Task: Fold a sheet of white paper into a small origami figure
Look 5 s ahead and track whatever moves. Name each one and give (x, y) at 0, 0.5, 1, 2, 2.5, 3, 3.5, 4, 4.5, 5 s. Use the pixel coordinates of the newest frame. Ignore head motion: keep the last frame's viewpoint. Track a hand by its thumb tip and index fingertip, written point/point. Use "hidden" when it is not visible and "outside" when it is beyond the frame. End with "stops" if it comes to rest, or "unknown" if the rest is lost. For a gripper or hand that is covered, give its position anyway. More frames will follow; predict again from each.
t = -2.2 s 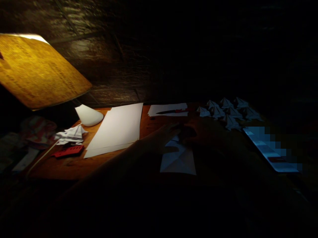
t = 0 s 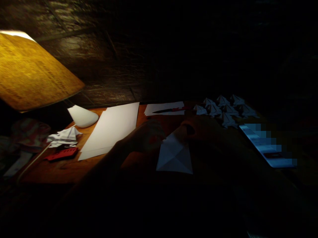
creased white origami paper: (175, 152) (175, 153) (175, 153) (175, 151) (175, 151) (175, 151) (175, 150) (175, 147) (173, 133) (172, 130)
left hand: (163, 142)/(166, 141) (169, 138)/(174, 135) (169, 138)/(172, 136) unknown
right hand: (184, 137)/(183, 126) (184, 135)/(180, 129) (181, 139)/(178, 131) (185, 130)/(182, 126) (186, 132)/(183, 124) (185, 132)/(184, 126) (188, 132)/(181, 118) (183, 126)/(180, 123) (177, 122)/(173, 117) (183, 112)/(180, 119)

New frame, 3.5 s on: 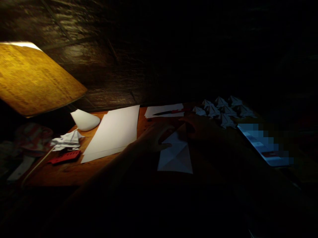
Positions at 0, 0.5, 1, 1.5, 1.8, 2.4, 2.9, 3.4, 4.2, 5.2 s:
creased white origami paper: (176, 151) (175, 148) (173, 135) (172, 131) (179, 127) (182, 129) (184, 126) (183, 127) (182, 115) (174, 114)
left hand: (171, 145)/(175, 129) (171, 143)/(174, 124) (171, 134)/(170, 113) (171, 117)/(169, 108) (174, 108)/(175, 112) (174, 116)/(172, 117) (176, 118)/(172, 113) (179, 121)/(174, 114) (173, 115)/(169, 113) (174, 115)/(171, 111)
right hand: (188, 133)/(180, 119) (183, 127)/(180, 125) (177, 123)/(173, 119) (182, 114)/(179, 121) (183, 119)/(183, 118) (186, 122)/(183, 115) (186, 116)/(189, 113) (183, 118)/(187, 115) (186, 116)/(187, 113) (189, 108)/(186, 107)

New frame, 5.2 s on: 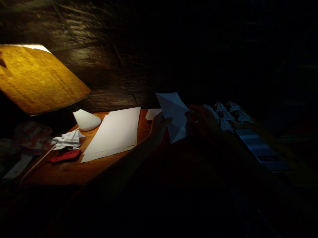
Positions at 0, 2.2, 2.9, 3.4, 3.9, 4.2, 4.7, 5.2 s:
creased white origami paper: (175, 117) (179, 132) (181, 126) (180, 132) (180, 132) (180, 132) (183, 126) (179, 118)
left hand: (174, 118)/(172, 114) (177, 120)/(176, 122) (168, 114)/(172, 113) (180, 121)/(176, 122) (178, 119)/(174, 122) (176, 117)/(174, 120) (181, 122)/(179, 119) (179, 120)/(174, 115)

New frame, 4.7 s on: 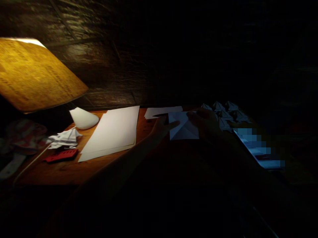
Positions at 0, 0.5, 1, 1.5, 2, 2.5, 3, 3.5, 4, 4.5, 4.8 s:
creased white origami paper: (183, 126) (179, 117) (179, 117) (177, 121) (174, 125) (177, 134) (177, 134) (177, 132) (182, 135) (182, 135) (178, 134)
left hand: (180, 121)/(178, 119) (178, 119)/(173, 114) (178, 121)/(174, 115) (176, 115)/(174, 116) (174, 113)/(170, 117) (179, 118)/(177, 121) (178, 116)/(173, 124) (174, 113)/(172, 122) (181, 122)/(179, 124) (181, 123)/(179, 125) (177, 121)/(176, 123)
right hand: (187, 113)/(188, 115) (184, 122)/(186, 116) (183, 121)/(186, 115) (181, 126)/(181, 118) (178, 129)/(177, 120) (182, 120)/(182, 122) (182, 120)/(184, 123) (182, 119)/(187, 123) (182, 121)/(184, 124) (181, 122)/(184, 125) (183, 120)/(186, 123)

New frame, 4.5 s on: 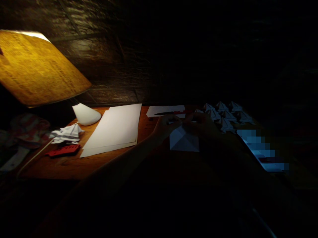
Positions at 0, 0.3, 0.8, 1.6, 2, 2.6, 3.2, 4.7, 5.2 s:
creased white origami paper: (184, 135) (180, 133) (181, 130) (182, 127) (182, 127) (181, 128) (182, 122) (179, 129) (176, 134)
left hand: (183, 123)/(181, 124) (180, 120)/(178, 122) (176, 115)/(173, 118) (173, 112)/(170, 117) (171, 114)/(168, 117) (170, 114)/(167, 118) (171, 118)/(172, 108) (174, 122)/(174, 116) (179, 125)/(177, 119)
right hand: (184, 121)/(186, 125) (186, 119)/(189, 122) (190, 114)/(194, 118) (192, 113)/(196, 117) (192, 113)/(195, 117) (191, 115)/(194, 118) (193, 113)/(195, 115) (189, 125)/(188, 122) (184, 133)/(181, 124)

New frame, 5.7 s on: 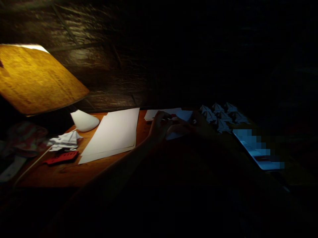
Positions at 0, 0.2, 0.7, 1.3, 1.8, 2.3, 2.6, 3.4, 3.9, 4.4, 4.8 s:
creased white origami paper: (179, 124) (181, 122) (178, 122) (178, 122) (176, 123) (176, 125) (177, 125) (176, 127) (176, 126) (176, 128) (176, 131)
left hand: (170, 121)/(170, 119) (177, 124)/(176, 124) (178, 125)/(175, 124) (173, 128)/(173, 122) (175, 127)/(171, 127) (175, 128)/(171, 129) (176, 130)/(172, 130) (173, 132)/(170, 133) (173, 132)/(173, 133) (173, 131)/(175, 131) (173, 134)/(174, 133)
right hand: (181, 123)/(184, 119) (182, 120)/(187, 119) (183, 125)/(182, 120) (183, 126)/(182, 120) (182, 129)/(178, 123) (182, 131)/(183, 127) (185, 130)/(185, 127) (184, 134)/(184, 130) (183, 136)/(183, 132) (183, 134)/(181, 134) (187, 135)/(183, 135)

